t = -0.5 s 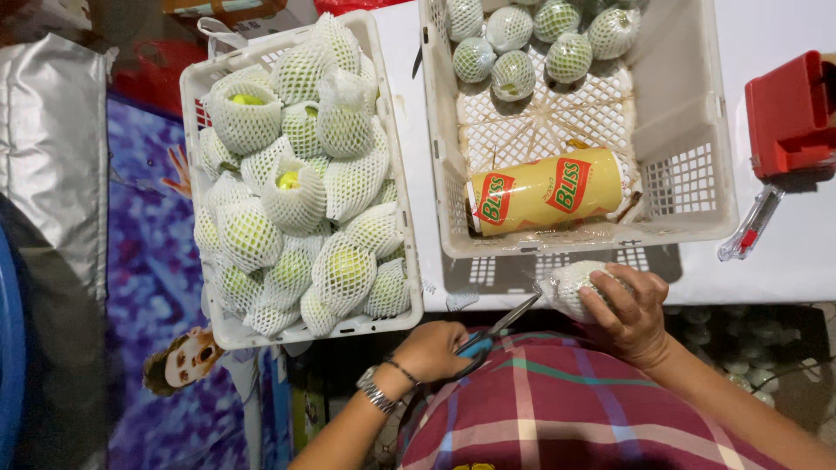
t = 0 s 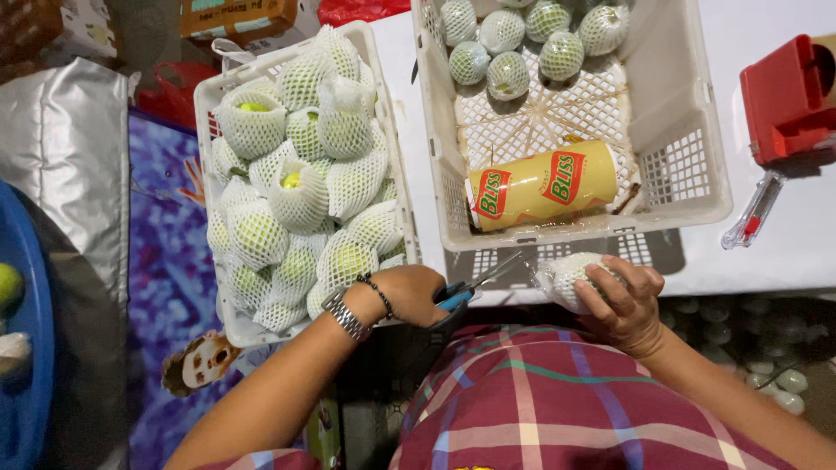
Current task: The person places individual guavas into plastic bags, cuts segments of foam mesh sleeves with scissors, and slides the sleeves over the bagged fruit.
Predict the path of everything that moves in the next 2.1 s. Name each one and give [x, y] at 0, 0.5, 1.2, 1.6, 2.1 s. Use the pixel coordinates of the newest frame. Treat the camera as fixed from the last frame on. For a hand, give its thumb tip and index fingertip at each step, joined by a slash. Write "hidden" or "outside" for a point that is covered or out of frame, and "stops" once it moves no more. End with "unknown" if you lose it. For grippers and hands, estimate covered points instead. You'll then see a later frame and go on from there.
blue-handled scissors: [472, 286] [463, 281] [500, 269] [505, 268] [513, 269]
left hand: [448, 323]/[430, 313] [438, 305]/[418, 303] [470, 292]/[457, 292] [479, 286]/[463, 284] [487, 291]/[470, 287]

